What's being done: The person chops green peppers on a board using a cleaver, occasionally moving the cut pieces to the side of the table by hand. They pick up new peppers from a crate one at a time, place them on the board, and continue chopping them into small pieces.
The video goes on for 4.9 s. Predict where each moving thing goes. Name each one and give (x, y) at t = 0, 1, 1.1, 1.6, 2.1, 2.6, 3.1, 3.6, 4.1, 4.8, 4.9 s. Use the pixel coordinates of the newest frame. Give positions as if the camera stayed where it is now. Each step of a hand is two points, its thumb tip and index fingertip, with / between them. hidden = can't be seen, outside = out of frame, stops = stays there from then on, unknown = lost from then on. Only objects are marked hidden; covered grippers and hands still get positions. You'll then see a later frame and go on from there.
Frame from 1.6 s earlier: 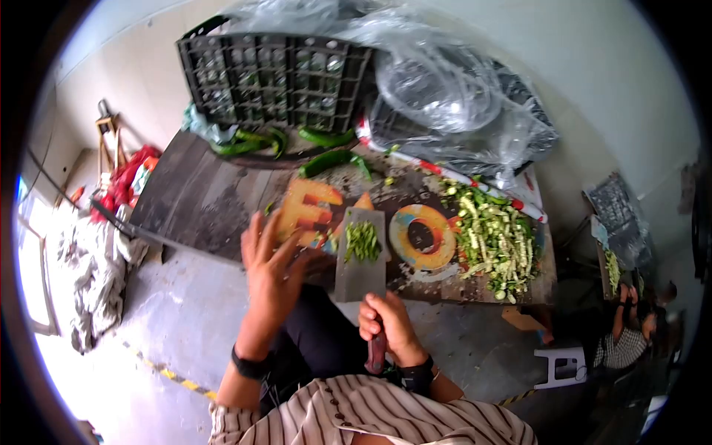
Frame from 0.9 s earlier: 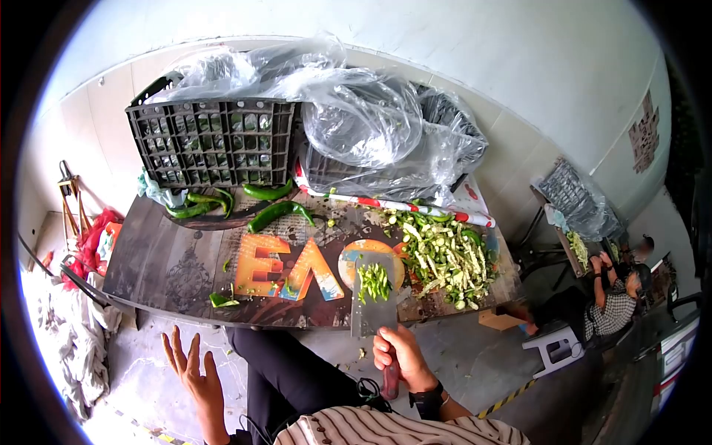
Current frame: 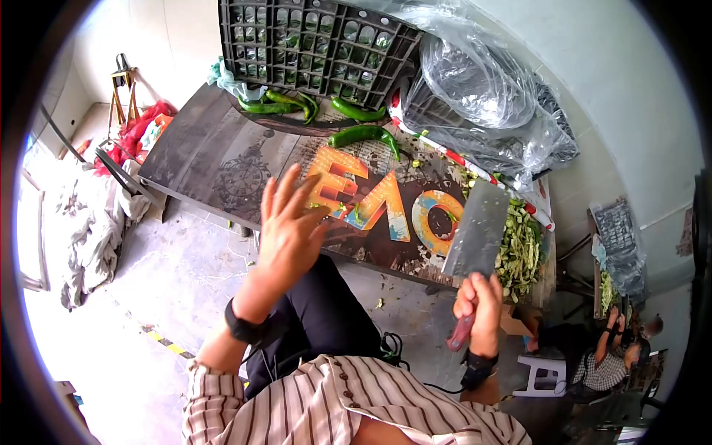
cleaver with red-brown handle: (476, 236) (522, 276) (516, 279) (481, 251) (447, 238) (442, 243) (434, 218) (360, 205) (344, 205) stops
cut green pepper piece: (281, 208) (281, 208) (281, 208) (281, 208) (280, 208) (343, 225) (347, 223) (346, 222) (339, 222) stops
left hand: (321, 224)/(326, 209) (556, 102)/(599, 96) (511, 119)/(555, 107) (266, 219)/(267, 193) (276, 216)/(270, 198) (336, 229)/(336, 216) (342, 230)/(341, 222) stops
right hand: (477, 270)/(475, 278) (510, 301)/(507, 310) (504, 306)/(502, 313) (476, 284)/(473, 291) (444, 278)/(443, 288) (439, 282)/(437, 289) (438, 260)/(433, 274) (391, 242)/(403, 245) (378, 237)/(393, 240) (379, 233)/(391, 234) (377, 233)/(390, 233)

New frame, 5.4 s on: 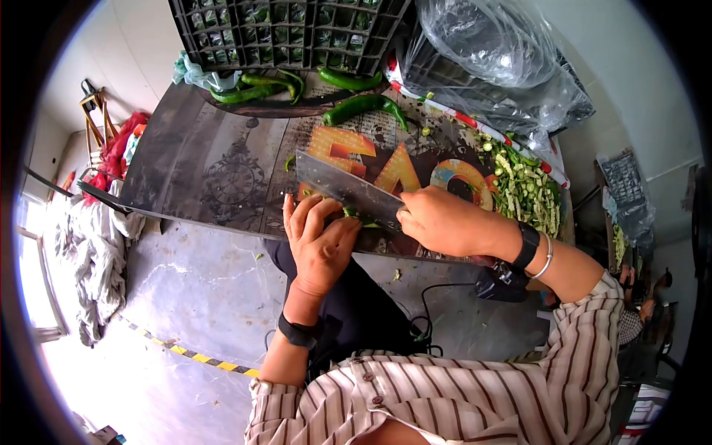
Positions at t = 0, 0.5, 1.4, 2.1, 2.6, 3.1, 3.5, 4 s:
cleaver with red-brown handle: (353, 191) (346, 178) (327, 169) (345, 189) (344, 187) (340, 187) (340, 174) (348, 184)
right hand: (398, 218)/(413, 218) (385, 208)/(398, 213) (366, 197)/(380, 198) (389, 219)/(404, 219) (388, 218)/(403, 221) (379, 221)/(399, 220) (372, 204)/(387, 206) (389, 211)/(403, 212)

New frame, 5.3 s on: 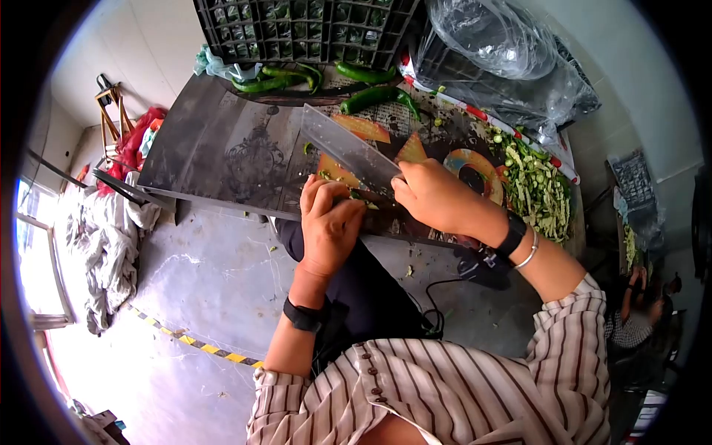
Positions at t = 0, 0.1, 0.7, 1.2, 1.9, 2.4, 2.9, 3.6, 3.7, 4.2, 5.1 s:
cleaver with red-brown handle: (353, 151) (353, 161) (346, 178) (341, 173) (323, 157) (375, 133) (405, 132) (450, 172) (453, 199) (423, 221) (417, 220)
cut green pepper piece: (358, 197) (358, 194) hidden hidden hidden (389, 177) stops
left hand: (359, 208)/(359, 202) (361, 206)/(360, 201) (360, 207)/(359, 201) (358, 205)/(358, 201) (357, 201)/(355, 198) (359, 200)/(357, 197) (381, 189)/(380, 179) (339, 205)/(335, 186) (332, 199)/(329, 190) (326, 162)/(335, 139) (348, 174)/(353, 151)
right hand: (392, 180)/(406, 185) (396, 190)/(410, 194) (392, 204)/(409, 205) (387, 201)/(399, 205) (367, 191)/(371, 191) (399, 160)/(407, 162) (422, 160)/(414, 173) (455, 195)/(454, 203) (460, 222)/(457, 230) (428, 250)/(427, 258) (425, 249)/(423, 258)

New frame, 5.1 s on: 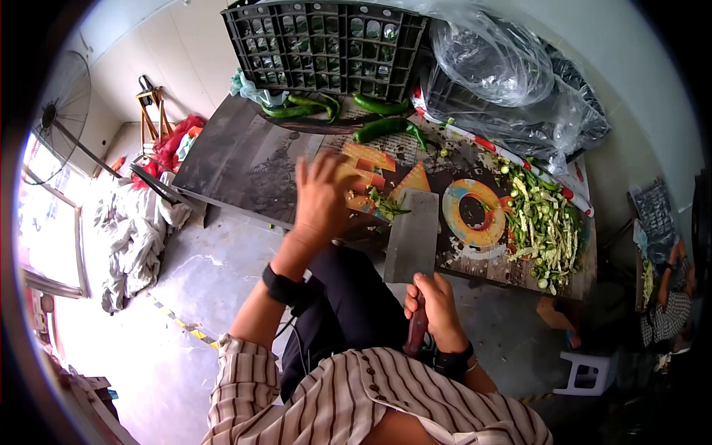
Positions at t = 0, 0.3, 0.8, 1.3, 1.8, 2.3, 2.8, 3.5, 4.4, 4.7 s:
cleaver with red-brown handle: (412, 244) (411, 243) (410, 243) (409, 244) (402, 244) (404, 244) (503, 253) (562, 180) (505, 222) (500, 227)
cut green pepper piece: (385, 204) (385, 204) (385, 204) (389, 205) (396, 214) (398, 214) (508, 225) hidden hidden hidden
left hand: (352, 197)/(358, 177) (323, 183)/(333, 173) (363, 229)/(362, 194) (370, 210)/(372, 184) (374, 215)/(386, 199) (347, 210)/(356, 191) (317, 169)/(307, 140) (315, 172)/(306, 149) (288, 180)/(284, 163) (301, 174)/(294, 159)
right hand: (417, 271)/(415, 279) (416, 270)/(414, 278) (414, 272)/(414, 279) (412, 272)/(411, 281) (405, 272)/(403, 280) (407, 271)/(407, 280) (501, 281)/(499, 290) (566, 212)/(566, 222) (503, 245)/(500, 240) (503, 258)/(503, 261)

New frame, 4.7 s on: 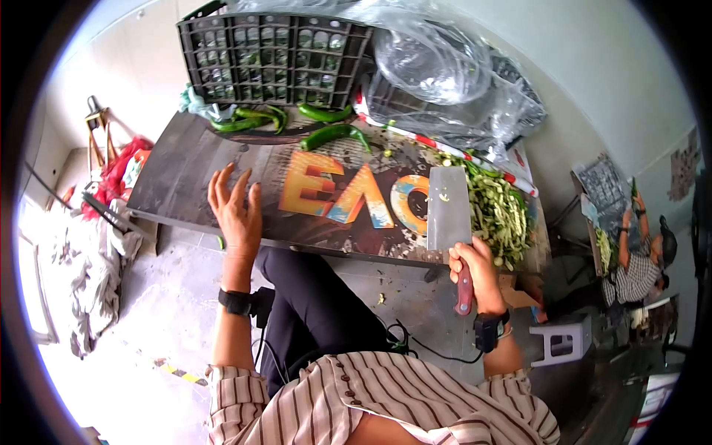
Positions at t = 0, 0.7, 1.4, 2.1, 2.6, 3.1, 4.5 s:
cleaver with red-brown handle: (449, 214) (445, 276) (454, 274) (451, 229) (400, 199) (383, 185) (383, 193)
long green pepper: (238, 125) (238, 125) (247, 122) (373, 219) (375, 218) (377, 220) (344, 210)
left hand: (255, 184)/(247, 170) (264, 184)/(252, 170) (249, 133)/(247, 110) (371, 228)/(374, 210) (371, 225)/(371, 215) (372, 228)/(374, 219) (351, 227)/(351, 220)
right hand: (457, 241)/(457, 244) (450, 304)/(448, 313) (456, 304)/(454, 310) (455, 268)/(452, 273) (417, 239)/(424, 237) (401, 222)/(413, 226) (396, 238)/(403, 241)

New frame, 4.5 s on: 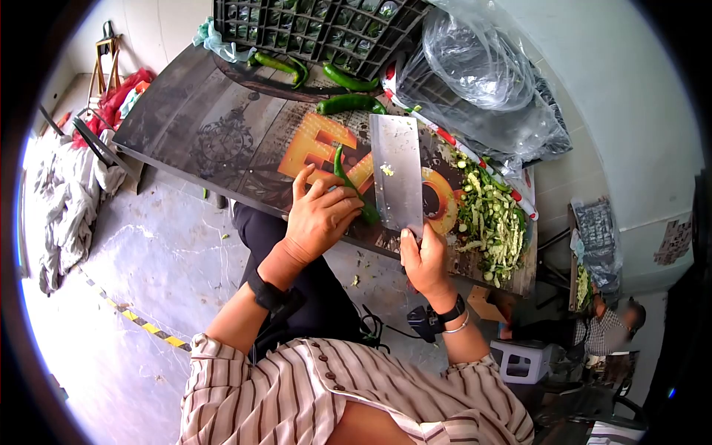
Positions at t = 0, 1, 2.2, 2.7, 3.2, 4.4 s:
cleaver with red-brown handle: (397, 180) (380, 178) (351, 162) (343, 149) (310, 122) (438, 218)
long green pepper: (352, 188) (346, 186) (343, 189) (336, 184) (343, 186) (358, 197)
left hand: (354, 209)/(357, 201) (350, 212)/(353, 206) (348, 211)/(352, 207) (347, 210)/(353, 208) (348, 208)/(353, 205) (351, 205)/(372, 177)
right hand: (400, 231)/(406, 235) (394, 230)/(396, 225) (376, 208)/(385, 209) (364, 193)/(379, 197) (332, 151)/(343, 153) (430, 250)/(429, 260)

